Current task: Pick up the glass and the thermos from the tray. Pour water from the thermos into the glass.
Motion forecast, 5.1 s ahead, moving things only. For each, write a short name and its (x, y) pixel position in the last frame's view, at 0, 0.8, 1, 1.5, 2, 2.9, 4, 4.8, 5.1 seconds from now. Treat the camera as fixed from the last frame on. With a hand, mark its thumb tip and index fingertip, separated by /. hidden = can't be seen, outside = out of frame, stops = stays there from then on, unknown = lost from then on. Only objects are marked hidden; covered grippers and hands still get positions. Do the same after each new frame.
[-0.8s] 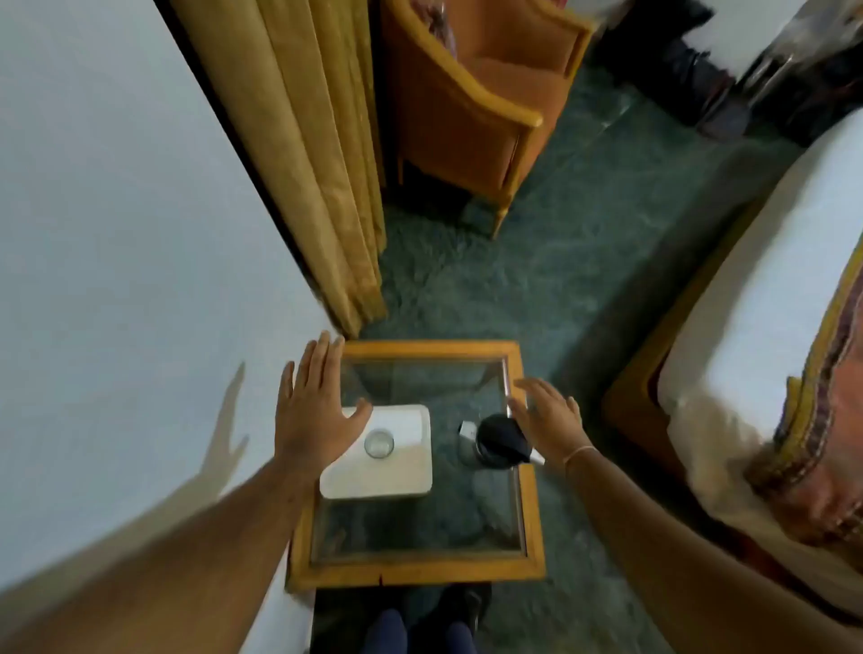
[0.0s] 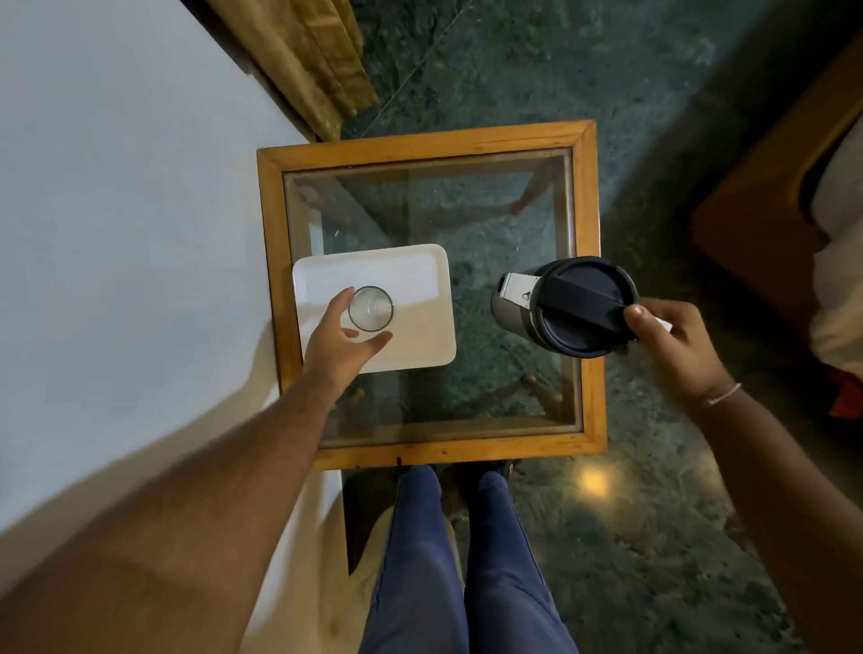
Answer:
clear drinking glass: (371, 309) (372, 285) (339, 268) hidden hidden hidden hidden hidden hidden
steel thermos with black lid and handle: (566, 307) (562, 280) (625, 234) hidden hidden hidden hidden hidden hidden
left hand: (392, 335)/(354, 286) (411, 310)/(382, 271) (395, 297)/(347, 234) unknown
right hand: (622, 303)/(602, 334) (647, 270)/(632, 336) (777, 218)/(701, 317) unknown

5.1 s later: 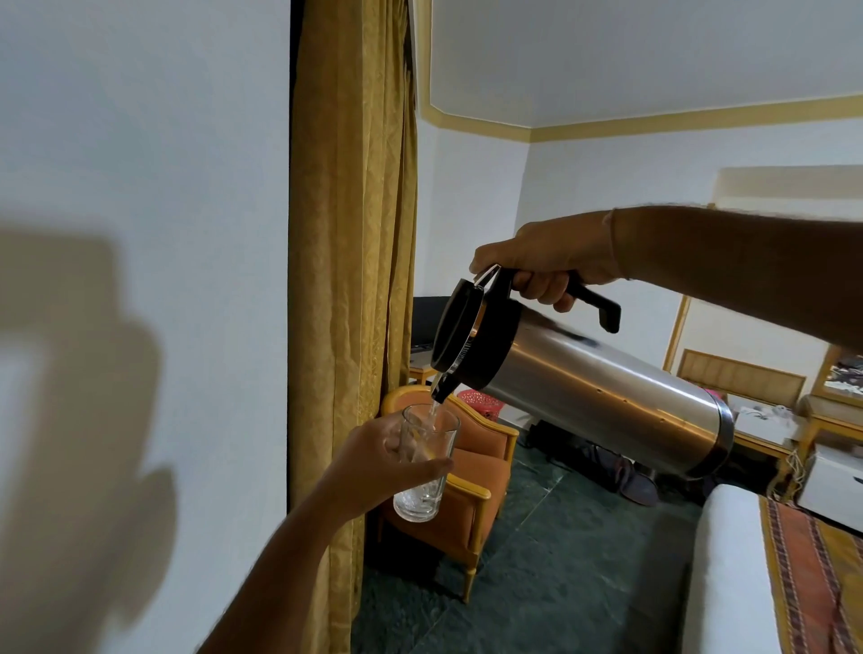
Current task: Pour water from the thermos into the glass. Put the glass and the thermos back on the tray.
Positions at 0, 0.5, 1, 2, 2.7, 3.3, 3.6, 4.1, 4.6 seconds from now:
clear drinking glass: (423, 463) (425, 466) (433, 469) (440, 468) (429, 463) (408, 523) (388, 599) outside outside
steel thermos with black lid and handle: (580, 382) (593, 373) (601, 366) (600, 378) (542, 437) (502, 520) (490, 595) outside outside
left hand: (450, 459)/(433, 436) (447, 464)/(433, 427) (462, 466)/(448, 434) (466, 467)/(451, 435) (456, 466)/(434, 443) (432, 534)/(414, 496) (411, 621)/(387, 570) outside outside
right hand: (471, 271)/(526, 273) (475, 270)/(527, 271) (481, 264)/(535, 262) (489, 272)/(544, 274) (507, 292)/(565, 331) (570, 428)/(569, 464) (555, 551)/(554, 576) outside outside

